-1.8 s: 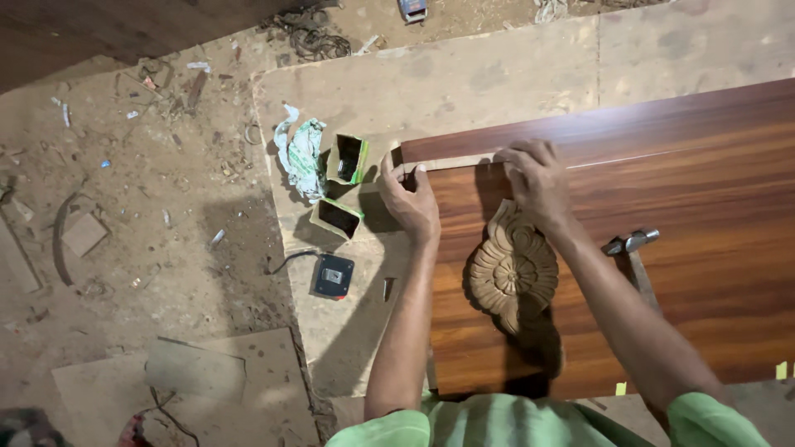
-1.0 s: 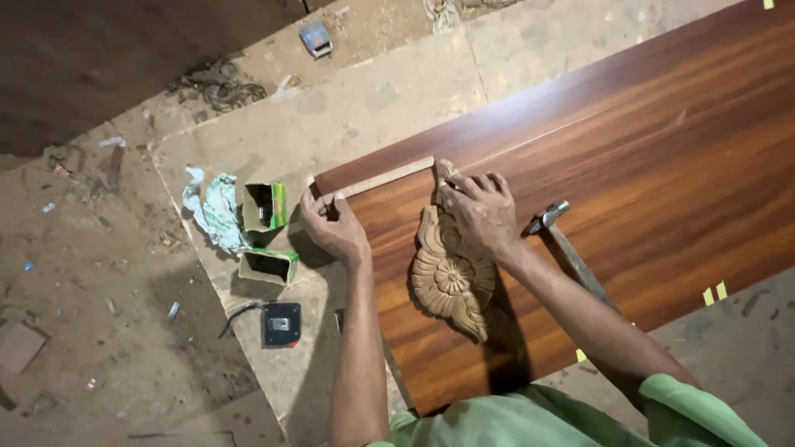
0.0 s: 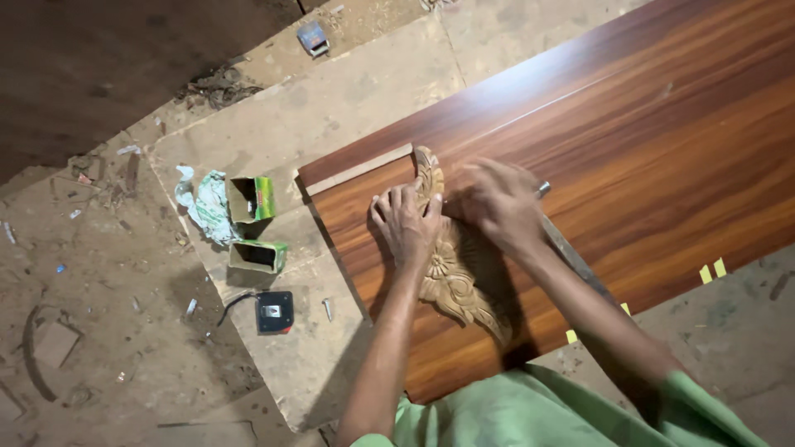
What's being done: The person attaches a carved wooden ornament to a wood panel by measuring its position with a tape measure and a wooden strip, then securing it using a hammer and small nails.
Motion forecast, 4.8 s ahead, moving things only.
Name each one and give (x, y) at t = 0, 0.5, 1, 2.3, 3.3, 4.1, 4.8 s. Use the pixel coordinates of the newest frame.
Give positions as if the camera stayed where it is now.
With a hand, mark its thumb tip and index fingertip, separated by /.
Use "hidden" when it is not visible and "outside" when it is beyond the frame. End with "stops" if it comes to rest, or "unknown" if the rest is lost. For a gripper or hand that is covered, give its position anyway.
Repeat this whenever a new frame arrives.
thin wooden strip: (359, 169) (359, 169) (359, 169) (359, 169) (356, 172) (357, 172) (343, 173)
wooden-handled hammer: (571, 256) (516, 213) (529, 202) (495, 203) (606, 206) stops
left hand: (436, 200)/(419, 182) (438, 198)/(413, 186) (437, 196)/(417, 182) (438, 192)/(417, 180) (324, 185)/(295, 182) (329, 184)/(296, 180) (318, 177)/(266, 182)
right hand: (479, 204)/(475, 175) (521, 235)/(530, 195) (538, 229)/(543, 202) (507, 230)/(499, 191) (364, 203)/(363, 160) (384, 189)/(372, 156) (374, 176)/(360, 157)

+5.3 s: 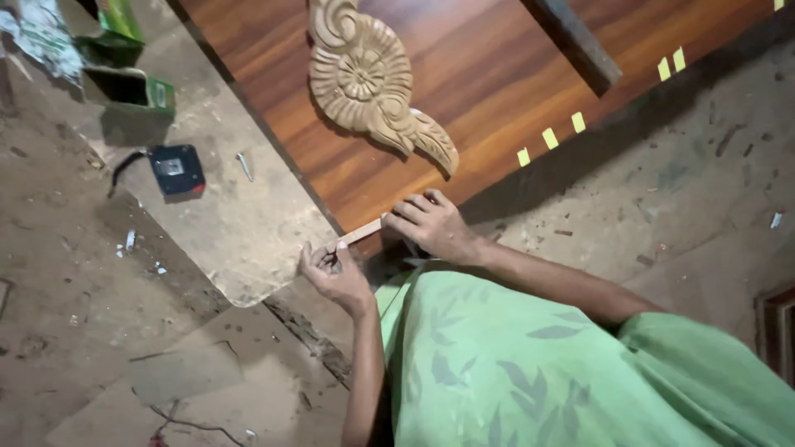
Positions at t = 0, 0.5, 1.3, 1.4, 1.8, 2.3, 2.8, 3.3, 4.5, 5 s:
thin wooden strip: (378, 226) (391, 213) (392, 212) (390, 213) (393, 207) (401, 201) (400, 198) (397, 196) (401, 193) (394, 199)
wooden-handled hammer: (559, 19) (559, 19) (559, 19) (559, 19) (559, 19) outside (549, 69) (532, 83) (563, 78) (531, 65)
left hand: (337, 240)/(302, 238) (361, 233)/(330, 230) (362, 231)/(329, 230) (361, 229)/(328, 229) (363, 227)/(324, 233) (367, 224)/(328, 234) (366, 222)/(326, 232) (369, 214)/(331, 227) (367, 217)/(335, 224) (375, 214)/(366, 203)
right hand: (405, 228)/(383, 209) (421, 219)/(406, 204) (420, 214)/(406, 203) (420, 217)/(406, 204) (415, 230)/(403, 203) outside (527, 90)/(512, 65) (500, 127)/(445, 149) (522, 84)/(510, 45) (511, 74)/(516, 39)

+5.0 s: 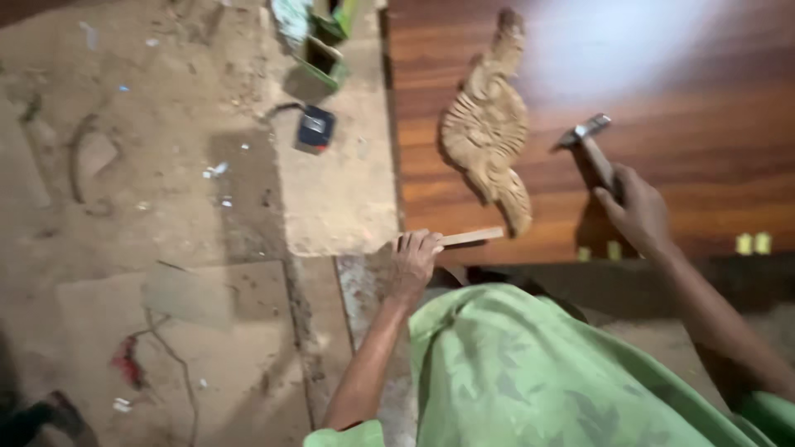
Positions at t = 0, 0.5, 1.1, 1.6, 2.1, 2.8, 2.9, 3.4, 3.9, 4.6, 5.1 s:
thin wooden strip: (453, 240) (342, 198) hidden hidden hidden hidden hidden hidden hidden (335, 210) (475, 293)
wooden-handled hammer: (617, 192) (617, 200) (619, 214) stops
black tape measure with red button: (314, 128) (314, 128) (352, 184) (405, 207) (379, 208) (305, 150) (310, 149) (319, 151) (315, 157) (330, 135) (326, 138)
left hand: (432, 243)/(430, 231) (341, 209)/(331, 189) (359, 194)/(353, 160) (400, 228)/(385, 161) (388, 231)/(385, 161) (321, 158)/(322, 147) (325, 156)/(327, 145) (334, 159)/(333, 147) (328, 163)/(329, 146) (343, 151)/(329, 121) (400, 155)/(403, 125)
right hand: (597, 190)/(613, 167) (600, 199)/(617, 182) (448, 188)/(446, 168) (413, 213)/(417, 198) (401, 207)/(399, 197) (441, 198)/(454, 181) (443, 201)/(455, 185) (447, 200)/(457, 187) (447, 200)/(458, 186) (336, 211)/(331, 200) (471, 290)/(474, 276)

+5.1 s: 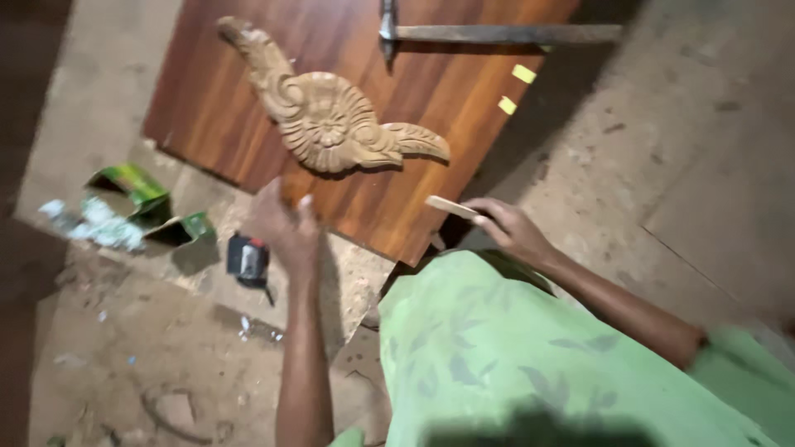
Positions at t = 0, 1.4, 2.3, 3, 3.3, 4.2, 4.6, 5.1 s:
thin wooden strip: (478, 217) (351, 247) (500, 183) (494, 186) (510, 195) outside outside outside
left hand: (305, 201)/(275, 182) (310, 261)/(308, 255) (378, 222)/(357, 209) (350, 218)/(332, 200) (266, 143)/(234, 127) (248, 107)/(212, 99) stops
right hand: (472, 219)/(462, 206) (398, 236)/(388, 226) (490, 189)/(482, 182) (487, 182)/(480, 178) (497, 168)/(492, 162) outside outside outside

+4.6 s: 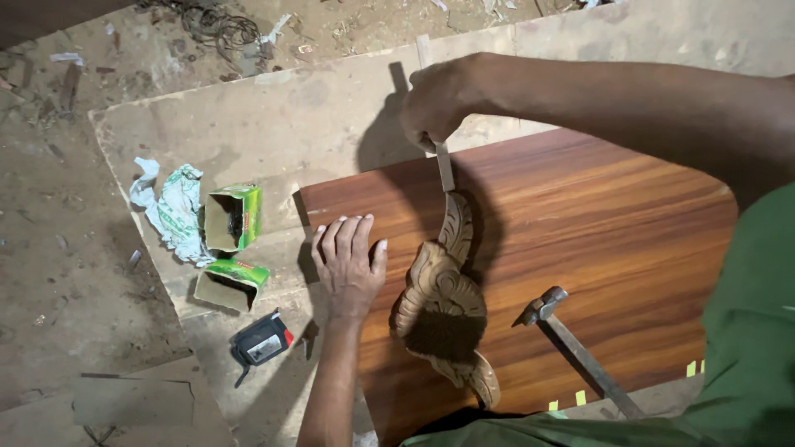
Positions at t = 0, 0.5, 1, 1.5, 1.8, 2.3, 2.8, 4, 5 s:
thin wooden strip: (436, 114) (435, 117) (597, 280) (619, 413) (622, 412) (626, 409) stops
wooden-handled hammer: (591, 365) (591, 365) (591, 365) (591, 365) (585, 379) outside outside outside (637, 355)
carved wooden ornament: (442, 313) (442, 313) (442, 313) (442, 313) (425, 323) stops
left hand: (382, 241)/(366, 216) (382, 241)/(366, 217) (378, 235)/(363, 210) (418, 311)/(422, 294) (468, 414)/(493, 395) (461, 400)/(486, 385) (458, 395)/(481, 385) (457, 390)/(481, 383) (465, 403)/(488, 387)
right hand: (439, 137)/(436, 148) (440, 133)/(446, 138) (579, 264)/(575, 253) (594, 376)/(598, 367) (562, 363)/(592, 356) outside outside/(427, 430) outside (624, 337)/(650, 320)

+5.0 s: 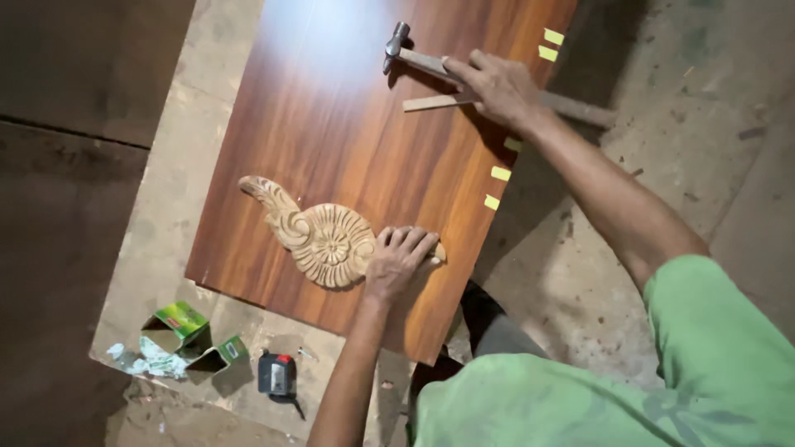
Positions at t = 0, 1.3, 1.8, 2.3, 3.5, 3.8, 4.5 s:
thin wooden strip: (457, 99) (496, 283) (497, 283) (345, 156) (183, 159) (181, 159) (227, 313)
wooden-handled hammer: (497, 84) hidden hidden (478, 54) stops
carved wooden ornament: (334, 247) (332, 244) (333, 244) (327, 238) (318, 232) stops
left hand: (439, 261)/(434, 234) (328, 265)/(289, 253) (329, 264)/(291, 254) (337, 259)/(298, 247) (360, 258)/(319, 246) (359, 257)/(318, 247) (354, 248)/(319, 240)
right hand: (465, 90)/(450, 60) (487, 270)/(483, 266) (487, 269)/(484, 265) (363, 149)/(364, 145) (235, 167)/(240, 163) (236, 165)/(238, 161) (241, 285)/(223, 280)

